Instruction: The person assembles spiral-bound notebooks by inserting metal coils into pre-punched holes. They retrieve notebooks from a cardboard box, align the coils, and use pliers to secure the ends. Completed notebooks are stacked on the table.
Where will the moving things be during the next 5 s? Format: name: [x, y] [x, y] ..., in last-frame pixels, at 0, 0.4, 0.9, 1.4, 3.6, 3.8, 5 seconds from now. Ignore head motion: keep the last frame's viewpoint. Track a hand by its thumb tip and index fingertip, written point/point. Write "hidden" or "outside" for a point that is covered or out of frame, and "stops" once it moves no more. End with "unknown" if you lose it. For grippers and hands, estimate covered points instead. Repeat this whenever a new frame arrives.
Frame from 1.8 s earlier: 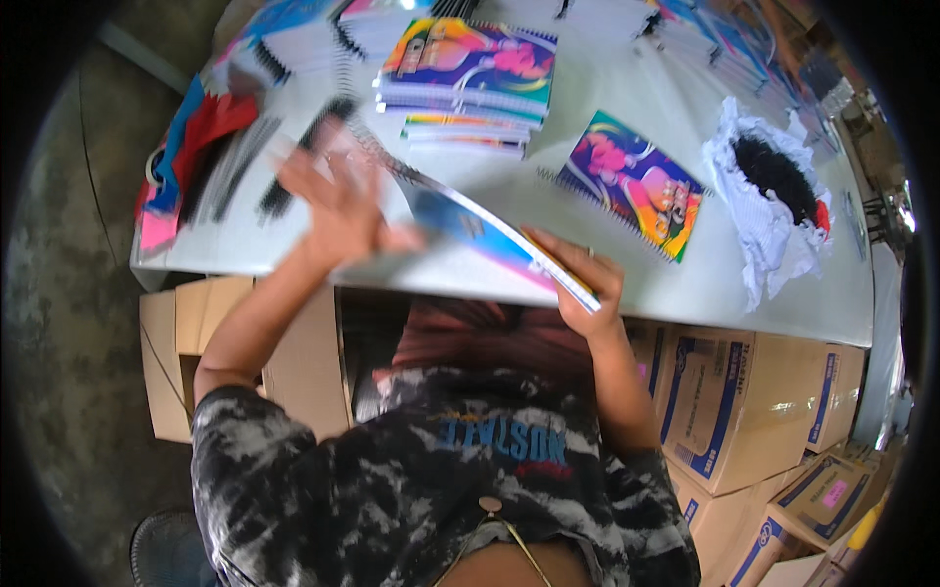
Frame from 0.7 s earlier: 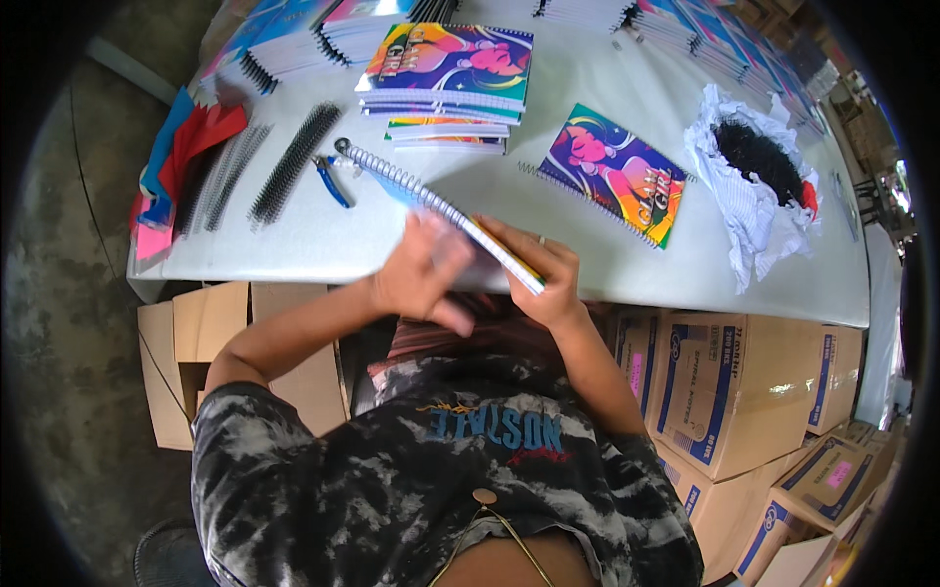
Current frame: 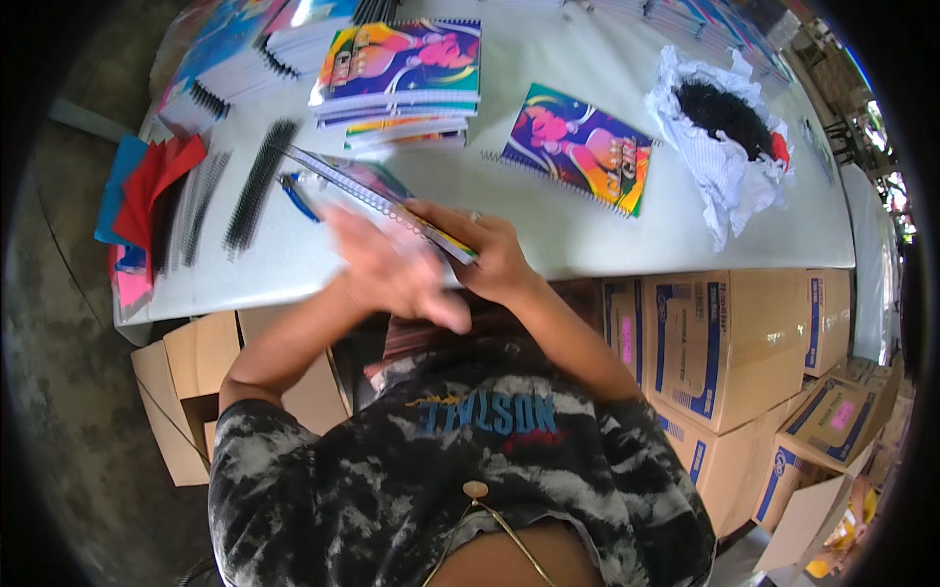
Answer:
colorful Glam Girl notebook: [404, 220] [388, 204] [499, 249] [570, 221] [578, 132] stops
colorful Glam Girl notebook: [399, 62] [399, 62] [399, 62] [399, 62] [488, 205] [494, 195] [484, 182]
black spiral coil: [367, 191] [361, 146] [561, 209] [632, 224] hidden hidden hidden
left hand: [456, 333]/[451, 256] [428, 285]/[375, 167] [500, 188]/[517, 177] [558, 176]/[570, 162] [424, 222]/[406, 172] [326, 168]/[323, 148] [358, 129]/[367, 165]
right hand: [429, 247]/[414, 201] [361, 284]/[373, 155] [543, 207]/[540, 195] [576, 202]/[590, 185] [535, 215]/[540, 188] [541, 209]/[539, 188] [538, 197]/[528, 171]

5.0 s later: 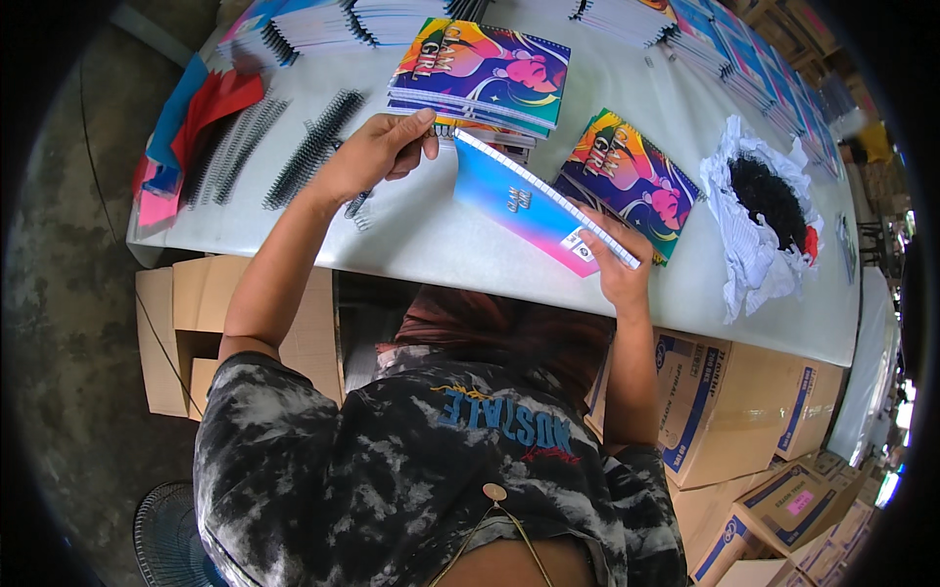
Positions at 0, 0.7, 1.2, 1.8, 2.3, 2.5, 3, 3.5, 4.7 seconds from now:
colorful Glam Girl notebook: [535, 205] [527, 225] [519, 252] [561, 238] [562, 234] [562, 233] [552, 243] [536, 268] [553, 235]
black spiral coil: [367, 158] [394, 137] [412, 160] [408, 145] [405, 135] [402, 132] [422, 138] [445, 176] [473, 144]
left hand: [432, 124]/[430, 161] [467, 260]/[462, 175] [433, 167]/[372, 55] [460, 140]/[450, 155] [469, 124]/[460, 151] [456, 135]/[457, 144] [489, 255]/[497, 175] [486, 147]/[468, 71] [517, 209]/[537, 97]
right hand: [582, 236]/[580, 210] [563, 254]/[558, 225] [549, 283]/[548, 255] [597, 268]/[595, 244] [598, 265]/[597, 242] [598, 265]/[598, 241] [583, 277]/[577, 251] [542, 298]/[552, 272] [590, 275]/[587, 249]

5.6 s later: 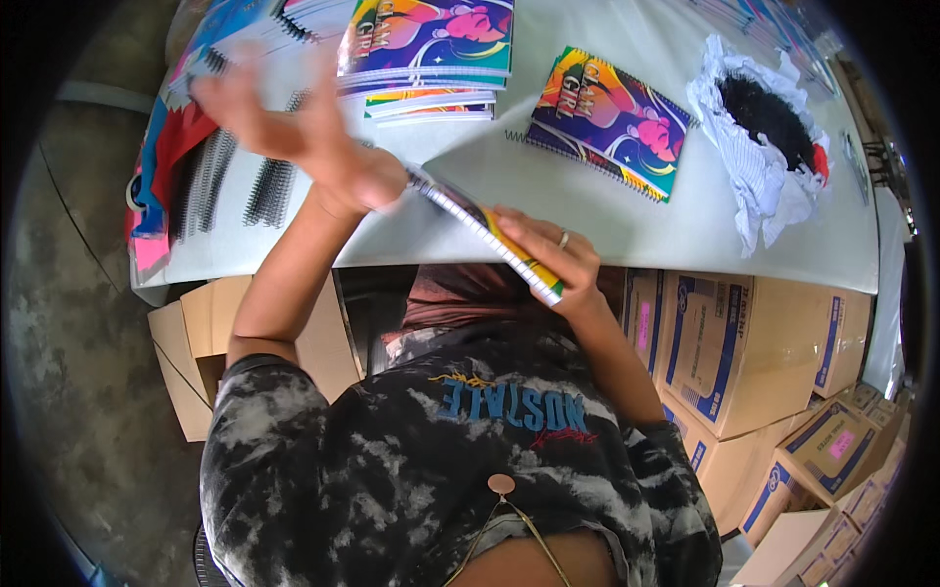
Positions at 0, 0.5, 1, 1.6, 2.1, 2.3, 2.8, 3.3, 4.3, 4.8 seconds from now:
colorful Glam Girl notebook: [488, 232] [494, 216] [500, 231] [570, 242] [560, 282] [548, 268] [547, 268] [544, 265] [622, 131] [630, 123]
black spiral coil: [411, 176] [422, 152] [416, 160] [516, 127] [604, 255] [588, 259] [596, 261] [587, 264] [597, 176] [606, 176]
left hand: [425, 228]/[448, 166] [481, 271]/[475, 207] [508, 294]/[512, 194] [593, 322]/[583, 171] [567, 236]/[570, 230] [557, 240]/[560, 229] [554, 243]/[565, 233] [551, 243]/[563, 233] [566, 172]/[556, 104] [583, 167]/[566, 108]
right hand: [507, 256]/[505, 223] [506, 239]/[513, 197] [502, 242]/[501, 196] [525, 262]/[577, 189] [593, 251]/[596, 232] [583, 253]/[582, 224] [582, 252]/[591, 239] [562, 252]/[581, 244] [630, 202]/[684, 184] [669, 128]/[707, 113]

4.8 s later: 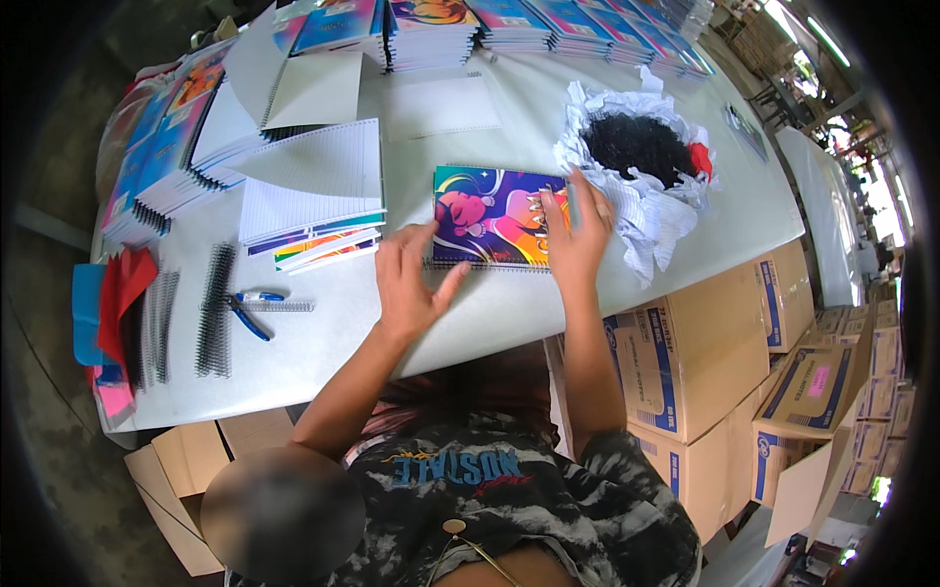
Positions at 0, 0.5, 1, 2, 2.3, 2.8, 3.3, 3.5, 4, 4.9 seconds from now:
colorful Glam Girl notebook: [313, 188] [313, 188] [313, 188] [320, 190] [326, 194] [318, 186] [333, 212] [326, 268] [487, 299] [481, 294]
loose notebook cover, colorful with white reverse: [438, 106] [440, 104] [455, 56] [326, 96] [326, 96] [297, 77] [331, 162] [441, 200] [577, 283] [565, 283]
blue-handled pliers: [250, 308] [250, 308] [250, 308] [250, 308] [250, 308] [250, 308] [250, 308] [250, 308] [245, 295] [286, 178]
black spiral coil: [492, 267] [473, 266] stops
thin black spiral coil: [278, 307] [278, 307] [278, 307] [278, 307] hidden hidden hidden hidden [272, 314] [290, 256]
left hand: [466, 270]/[435, 225] [369, 246]/[343, 197] [354, 238]/[354, 204] [350, 221]/[324, 168] [357, 238]/[348, 185] [355, 223]/[352, 196] [289, 256]/[276, 235] [264, 297]/[275, 277] [235, 309]/[217, 301] [275, 196]/[255, 178]
right hand: [536, 203]/[569, 173] [448, 134]/[500, 112] [479, 96]/[512, 79] [386, 221]/[365, 193] [381, 153]/[373, 127] [346, 90]/[343, 86] [454, 160]/[419, 132] [424, 319]/[404, 256] [538, 333]/[540, 324] [541, 327]/[544, 318]

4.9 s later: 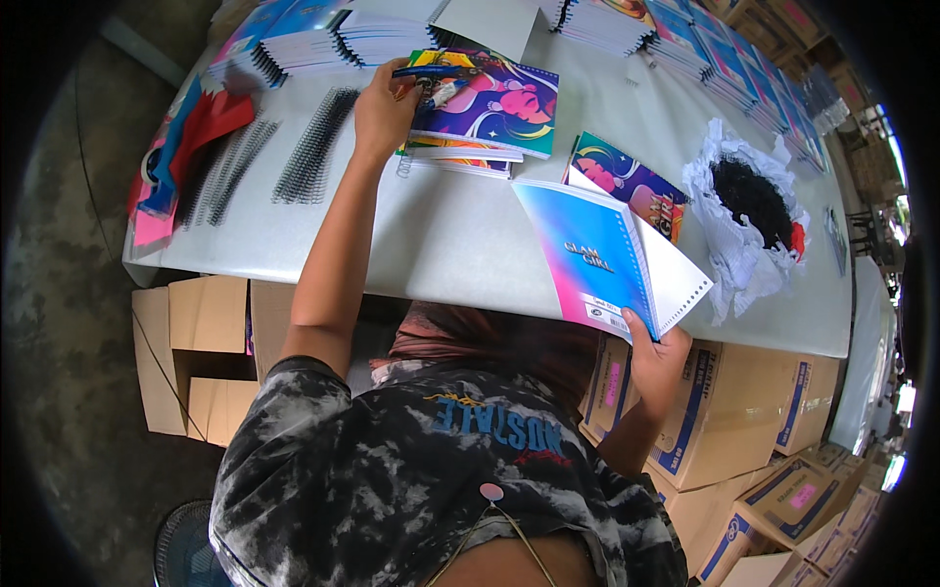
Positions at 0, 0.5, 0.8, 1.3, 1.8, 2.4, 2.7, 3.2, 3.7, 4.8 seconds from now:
colorful Glam Girl notebook: [590, 258] [538, 248] [508, 226] [503, 238] [513, 224] [521, 223] [522, 219] [521, 224] [516, 236] [472, 255]
blue-handled pliers: [435, 78] [453, 84] stops
black spiral coil: hidden hidden hidden hidden [317, 145] [333, 142] [383, 165] [395, 150] [419, 155] [386, 163]
thin black spiral coil: [407, 151] [483, 124] [529, 111] [600, 98] stops
left hand: [419, 88]/[405, 65] [480, 252]/[483, 223] [457, 235]/[451, 212] [443, 239]/[448, 227] [337, 133]/[327, 122] [353, 121]/[359, 115] [414, 158]/[414, 178] [427, 156]/[429, 134] [446, 174]/[445, 103] [441, 289]/[419, 216]
right hand: [632, 311]/[635, 305] [605, 263]/[615, 236] [554, 239]/[564, 222] [548, 261]/[554, 248] [566, 239]/[568, 217] [570, 240]/[574, 213] [570, 245]/[574, 221] [566, 249]/[567, 227] [555, 267]/[549, 240] [492, 300]/[490, 263]

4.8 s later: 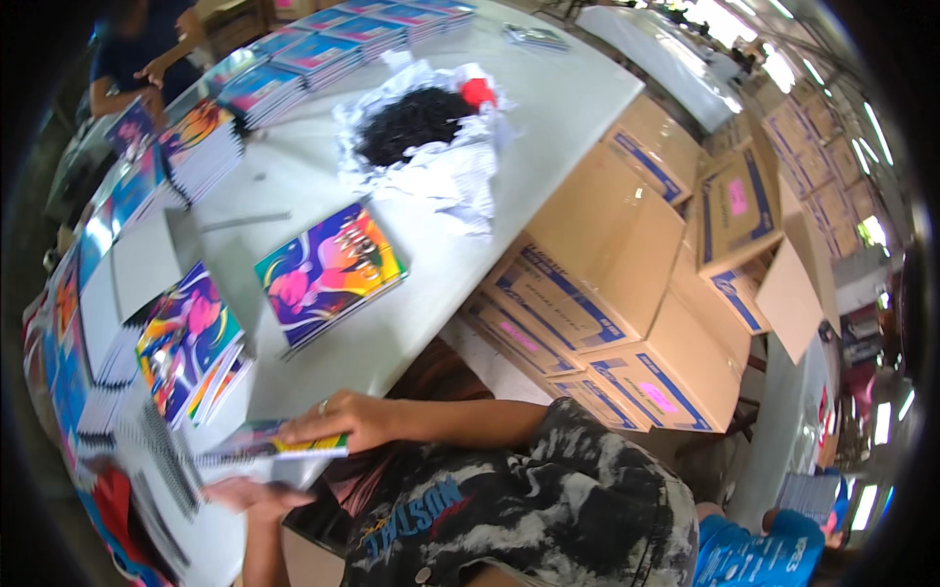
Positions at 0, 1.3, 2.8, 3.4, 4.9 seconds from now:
colorful Glam Girl notebook: [276, 445] [304, 444] [315, 293] [325, 272] [337, 265]
colorful Glam Girl notebook: [188, 340] [188, 340] [188, 340] [193, 336] [205, 324]
black spiral coil: [184, 455] [233, 447] hidden hidden hidden
left hand: [297, 474]/[227, 463] [363, 468]/[278, 425] [224, 364]/[195, 335] [209, 359]/[202, 342] [177, 349]/[185, 347]
right hand: [323, 449]/[285, 441] [305, 447]/[270, 428] [322, 314]/[317, 262] [339, 287]/[329, 242] [231, 270]/[229, 270]

